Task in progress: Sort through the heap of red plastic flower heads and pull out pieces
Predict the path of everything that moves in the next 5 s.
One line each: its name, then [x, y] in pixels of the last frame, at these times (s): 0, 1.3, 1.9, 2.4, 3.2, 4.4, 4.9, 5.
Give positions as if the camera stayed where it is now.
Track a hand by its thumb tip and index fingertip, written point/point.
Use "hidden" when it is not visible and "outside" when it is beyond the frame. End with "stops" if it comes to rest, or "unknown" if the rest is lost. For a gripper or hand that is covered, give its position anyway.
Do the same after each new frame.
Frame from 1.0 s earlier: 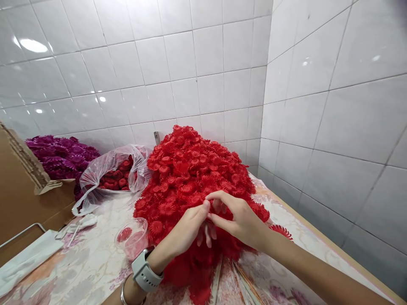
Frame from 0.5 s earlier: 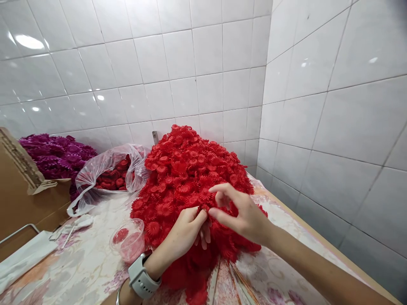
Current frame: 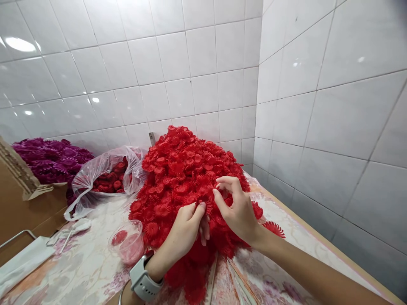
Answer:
red plastic flower head: hidden [215, 187] [199, 201] [202, 202] [205, 200] [200, 203] stops
left hand: [207, 203]/[206, 225] [192, 202]/[195, 215] [198, 207]/[200, 204] [203, 210]/[203, 202] [200, 207]/[190, 226] [191, 202]/[195, 204] [201, 211]/[201, 216] [197, 209]/[200, 216]
right hand: [217, 189]/[217, 182] [211, 183]/[207, 175] [203, 207]/[193, 194] [200, 202]/[208, 216] [214, 195]/[210, 205] [203, 202]/[197, 203] [201, 207]/[199, 216] [203, 210]/[192, 204]

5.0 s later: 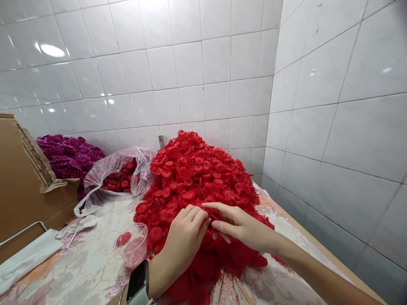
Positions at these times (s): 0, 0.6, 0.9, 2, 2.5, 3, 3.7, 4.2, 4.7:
red plastic flower head: hidden [237, 188] [232, 191] [214, 202] [205, 208] hidden hidden hidden hidden
red plastic flower head: hidden hidden hidden hidden [246, 180] [233, 195] [221, 204] [218, 201] [201, 204]
left hand: [206, 218]/[208, 227] [209, 203]/[210, 212] [194, 184]/[193, 187] [211, 206]/[213, 211] [212, 212]/[205, 213] [205, 193]/[207, 187] [222, 211]/[223, 212] [216, 204]/[220, 209] [205, 203]/[202, 209]
right hand: [212, 221]/[201, 212] [236, 191]/[225, 187] [231, 188]/[226, 191] [219, 205]/[208, 195] [243, 177]/[238, 173] [227, 193]/[227, 192] [219, 200]/[217, 199] [221, 201]/[216, 187] [241, 179]/[239, 174]

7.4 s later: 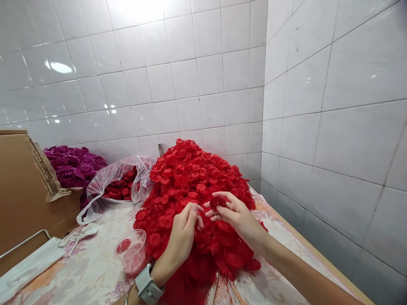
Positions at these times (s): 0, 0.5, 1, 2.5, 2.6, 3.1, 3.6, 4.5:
red plastic flower head: [218, 203] [209, 213] [205, 214] [208, 215] [209, 217] [209, 218] [211, 212] [211, 243]
left hand: [197, 203]/[204, 217] [205, 214]/[204, 216] [204, 216]/[206, 220] [206, 219]/[209, 215] [205, 220]/[209, 216] [206, 222]/[209, 227] [206, 216]/[210, 222] [201, 254]/[202, 271]
right hand: [215, 203]/[214, 197] [207, 213]/[209, 223] [208, 218]/[201, 219] [208, 213]/[208, 227] [207, 218]/[208, 230] [214, 222]/[201, 217] [215, 216]/[203, 204] [228, 250]/[209, 235]

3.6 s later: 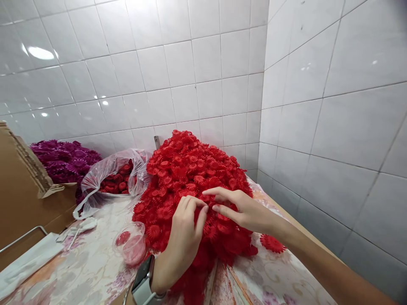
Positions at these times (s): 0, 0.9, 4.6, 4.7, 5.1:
red plastic flower head: [209, 203] [210, 234] hidden hidden hidden
left hand: [205, 207]/[208, 213] [201, 245]/[202, 261] unknown
right hand: [214, 207]/[201, 196] [227, 240]/[208, 227] [207, 199]/[204, 198] [206, 199]/[203, 199] [203, 201]/[205, 207]

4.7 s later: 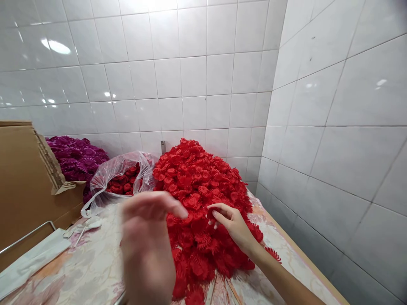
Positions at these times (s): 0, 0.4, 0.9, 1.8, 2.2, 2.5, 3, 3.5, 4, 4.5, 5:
red plastic flower head: [212, 213] [209, 213] [212, 218] [221, 227] hidden hidden hidden hidden hidden hidden hidden
red plastic flower head: hidden hidden hidden hidden [237, 185] [205, 199] [205, 212] [205, 211] [208, 208] [213, 207] [207, 209]
left hand: [174, 208]/[181, 199] [206, 218]/[207, 217] [209, 222]/[211, 222] [218, 228]/[221, 236] [188, 210]/[186, 214] [201, 204]/[201, 204] [202, 216]/[205, 216] [203, 216]/[204, 213] [197, 209]/[199, 206] [197, 209]/[199, 207] [203, 215]/[204, 214]
right hand: [212, 211]/[209, 210] [210, 213]/[210, 219] [211, 216]/[216, 224] [222, 226]/[220, 228] [238, 187]/[235, 188] [206, 200]/[208, 200] [204, 211]/[211, 222] [204, 212]/[205, 220] [208, 206]/[203, 206] [210, 207]/[212, 207] [208, 208]/[201, 199]

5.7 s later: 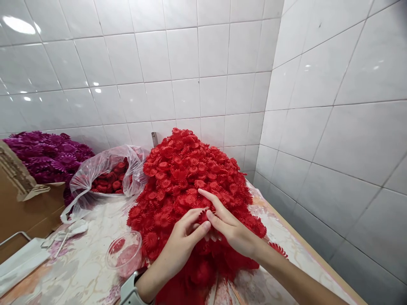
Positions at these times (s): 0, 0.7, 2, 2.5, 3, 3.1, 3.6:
red plastic flower head: [203, 215] [192, 216] [202, 217] hidden hidden hidden hidden
left hand: [208, 221]/[212, 213] [205, 215]/[208, 216] [208, 225]/[202, 238] [200, 213]/[200, 221] [203, 215]/[187, 236] [204, 217]/[186, 239] [206, 213]/[202, 235]
right hand: [206, 211]/[197, 191] [213, 198]/[207, 192] [210, 210]/[206, 197] [218, 196]/[218, 187] [202, 220]/[199, 208] [201, 224]/[198, 209] [209, 206]/[209, 195]

